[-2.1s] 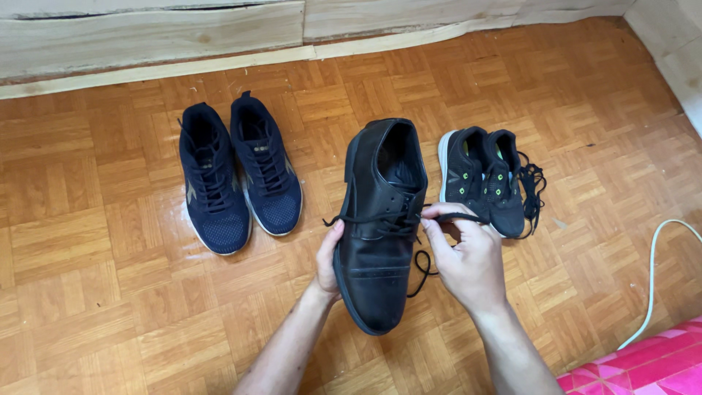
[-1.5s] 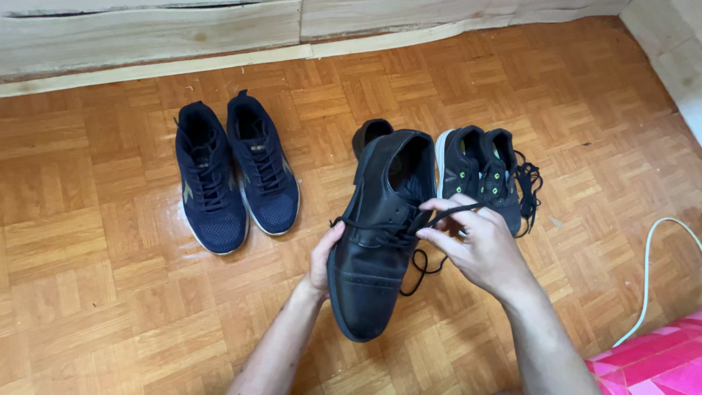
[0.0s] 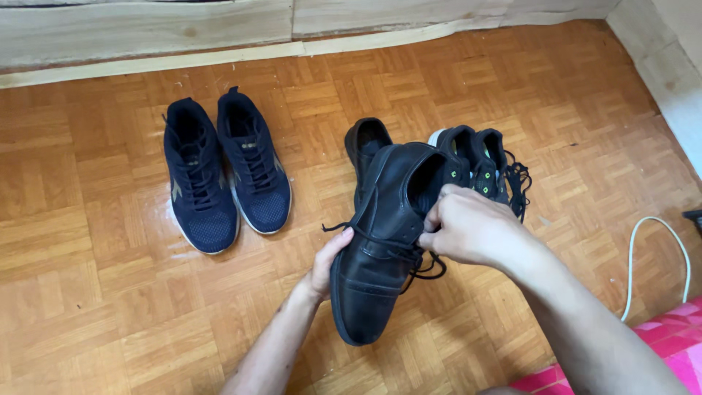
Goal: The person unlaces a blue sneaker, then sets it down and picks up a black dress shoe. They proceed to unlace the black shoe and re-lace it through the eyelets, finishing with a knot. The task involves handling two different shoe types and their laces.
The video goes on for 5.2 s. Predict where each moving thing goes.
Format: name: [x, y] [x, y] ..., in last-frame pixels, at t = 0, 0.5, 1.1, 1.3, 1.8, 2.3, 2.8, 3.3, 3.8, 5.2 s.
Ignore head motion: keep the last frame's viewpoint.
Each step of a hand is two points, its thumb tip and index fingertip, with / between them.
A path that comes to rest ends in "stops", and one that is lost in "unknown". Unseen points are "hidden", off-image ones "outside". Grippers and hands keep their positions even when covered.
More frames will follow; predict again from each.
black leather dress shoe: [384, 239] [382, 241] [383, 244] [388, 244] [383, 235] [386, 229] [387, 226] [381, 221] [388, 222] [396, 245]
black dress shoe lace: [410, 251] [414, 242] [422, 235] [413, 245] [395, 240] [396, 250] [435, 237] [413, 226] [415, 227] [425, 268]
left hand: [349, 228]/[382, 231] [345, 228]/[381, 229] [342, 230]/[379, 232] [350, 232]/[384, 230] [342, 222]/[389, 231] [357, 227]/[389, 229] [359, 233]/[383, 228] [349, 228]/[383, 227] [359, 235]/[385, 229] [362, 237]/[395, 235]
right hand: [424, 240]/[435, 234] [447, 155]/[445, 165] [585, 73]/[578, 81] [491, 123]/[500, 111] [403, 245]/[409, 236] [402, 248]/[415, 229] [360, 211]/[366, 203] [424, 231]/[423, 223] [422, 222]/[426, 218] [432, 249]/[421, 232]

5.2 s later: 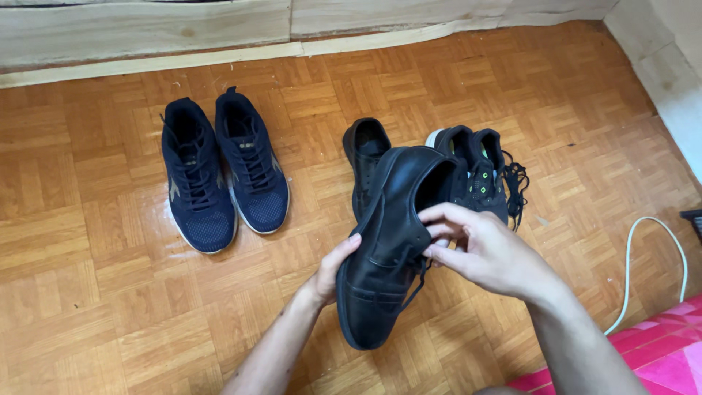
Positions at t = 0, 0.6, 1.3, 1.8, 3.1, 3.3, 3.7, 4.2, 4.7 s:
black leather dress shoe: [391, 244] [380, 247] [380, 243] [376, 241] [385, 249] [387, 250] [379, 246] [365, 236] [362, 230]
black dress shoe lace: [419, 267] [408, 235] [408, 227] [413, 242] [410, 237] [413, 238] [411, 236] [409, 223] [425, 232]
left hand: [356, 235]/[390, 233] [342, 230]/[379, 231] [340, 230]/[375, 227] [342, 227]/[379, 229] [353, 233]/[386, 235] [357, 235]/[388, 240] [350, 229]/[384, 236] [330, 219]/[368, 220] [325, 216]/[364, 217]
right hand: [426, 248]/[415, 231] [473, 147]/[480, 138] [436, 216]/[432, 198] [449, 289]/[451, 289] [417, 233]/[424, 218] [421, 236]/[428, 227] [416, 235]/[425, 224] [434, 249]/[459, 247] [542, 289]/[537, 311]

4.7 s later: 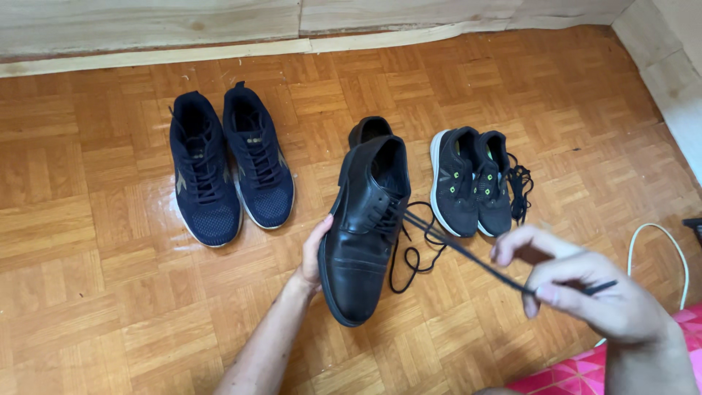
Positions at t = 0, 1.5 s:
right hand: [545, 292]/[540, 314] [522, 233]/[506, 226]

